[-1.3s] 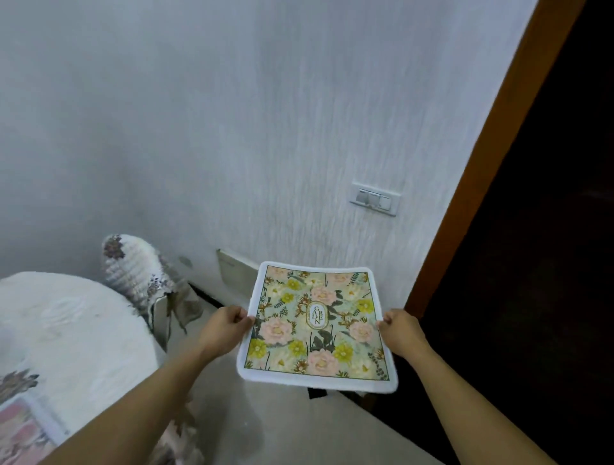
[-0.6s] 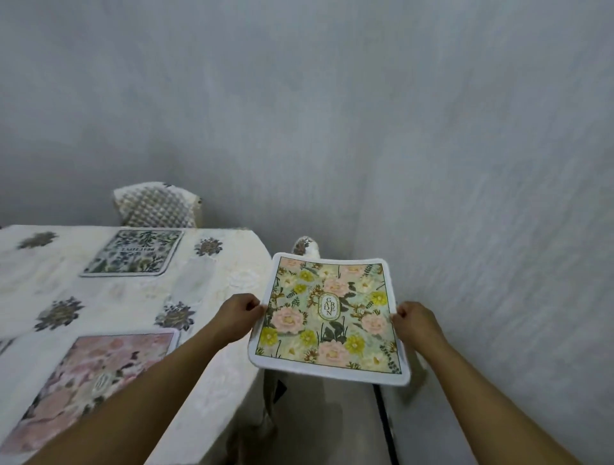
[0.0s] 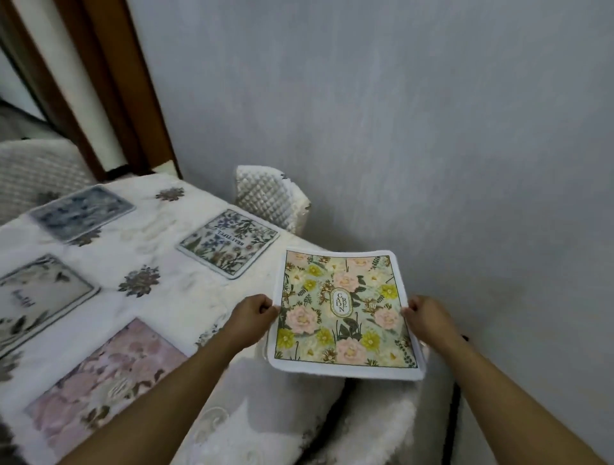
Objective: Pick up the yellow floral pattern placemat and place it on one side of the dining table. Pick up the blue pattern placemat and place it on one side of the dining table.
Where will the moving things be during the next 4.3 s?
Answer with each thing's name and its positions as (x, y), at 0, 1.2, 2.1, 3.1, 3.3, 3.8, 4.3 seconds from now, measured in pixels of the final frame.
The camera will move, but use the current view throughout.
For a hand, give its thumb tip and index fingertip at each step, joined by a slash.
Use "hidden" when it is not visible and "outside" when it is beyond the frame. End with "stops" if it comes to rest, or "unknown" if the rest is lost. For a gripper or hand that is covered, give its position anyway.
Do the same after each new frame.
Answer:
yellow floral placemat: (342, 311) (291, 347) (286, 343) stops
left hand: (277, 306)/(270, 318) (263, 403)/(269, 410) (142, 463)/outside unknown
right hand: (404, 309)/(410, 318) (315, 307)/(320, 308) (253, 334)/(257, 326) outside outside outside outside

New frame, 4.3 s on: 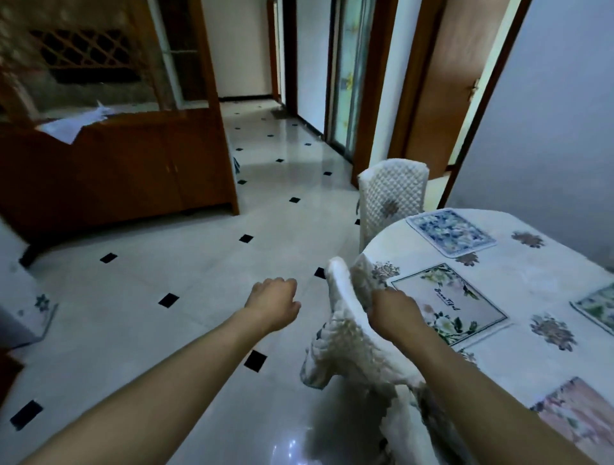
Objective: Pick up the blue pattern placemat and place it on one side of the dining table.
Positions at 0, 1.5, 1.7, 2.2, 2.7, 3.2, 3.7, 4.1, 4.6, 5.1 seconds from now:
left hand: (298, 299)/(288, 293) (351, 166)/(349, 165) (367, 158)/(367, 158) (404, 159)/(406, 160) (421, 154)/(422, 152) (432, 151)/(436, 153) (458, 174)/(464, 176) (461, 202)/(469, 205) (462, 212)/(463, 210) (458, 206)/(458, 202)
right hand: (371, 309)/(377, 309) (384, 191)/(388, 194) (395, 186)/(399, 190) (414, 186)/(416, 190) (414, 177)/(416, 181) (400, 165)/(400, 167) (416, 182)/(413, 181) (420, 205)/(415, 205) (420, 223)/(417, 218) (417, 218)/(414, 210)

